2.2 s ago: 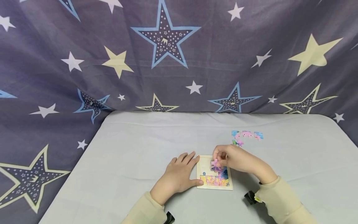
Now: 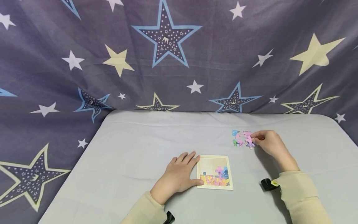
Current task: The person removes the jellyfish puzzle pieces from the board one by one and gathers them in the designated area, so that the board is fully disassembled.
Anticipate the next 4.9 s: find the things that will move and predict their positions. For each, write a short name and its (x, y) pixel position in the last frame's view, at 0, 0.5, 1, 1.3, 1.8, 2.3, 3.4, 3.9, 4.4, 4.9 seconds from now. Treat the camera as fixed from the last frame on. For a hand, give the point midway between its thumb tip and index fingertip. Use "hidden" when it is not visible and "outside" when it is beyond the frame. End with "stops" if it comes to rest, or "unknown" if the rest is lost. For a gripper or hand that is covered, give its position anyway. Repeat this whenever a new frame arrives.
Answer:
pink and blue edge puzzle piece: (223, 172) (223, 172) (223, 172) (223, 172) (223, 172) (222, 171) (223, 171) (222, 170) (233, 156) (256, 142)
right hand: (247, 138) (244, 137) (224, 151) (217, 161) (216, 170) (216, 169) (217, 169) (216, 169) (227, 155) (247, 142)

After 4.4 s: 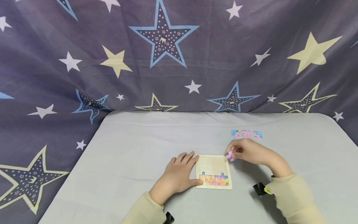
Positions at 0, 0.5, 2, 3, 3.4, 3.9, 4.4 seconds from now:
pink and blue edge puzzle piece: (232, 156) (254, 141) (260, 141) stops
right hand: (225, 155) (246, 141) (255, 139) (222, 146) (205, 166) (201, 177) (200, 177)

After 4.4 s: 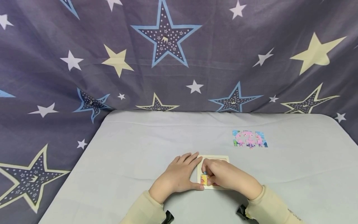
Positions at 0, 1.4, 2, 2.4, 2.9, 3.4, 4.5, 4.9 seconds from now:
yellow corner puzzle piece: (205, 180) (220, 164) (238, 152) (240, 151) (239, 152) hidden (239, 152) (239, 152)
right hand: (202, 177) (215, 160) (234, 149) (235, 147) (234, 148) (221, 156) (210, 178) (211, 178)

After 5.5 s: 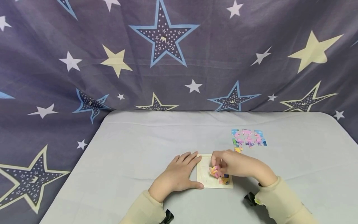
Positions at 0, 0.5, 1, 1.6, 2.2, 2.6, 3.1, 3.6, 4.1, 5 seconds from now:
pink and yellow edge puzzle piece: (216, 172) (233, 156) (246, 149) (250, 151) stops
right hand: (212, 169) (228, 152) (241, 146) (245, 149) (246, 148) (241, 146) (228, 148) (219, 170) (218, 177) (218, 182)

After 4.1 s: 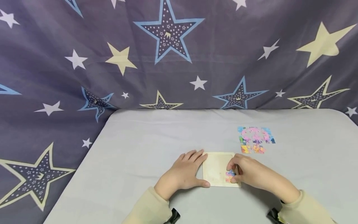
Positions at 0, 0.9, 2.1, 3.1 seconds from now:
multicolored corner puzzle piece with blue tab: (230, 177) (230, 177) (250, 162) hidden
right hand: (224, 175) (225, 180) (246, 159) unknown

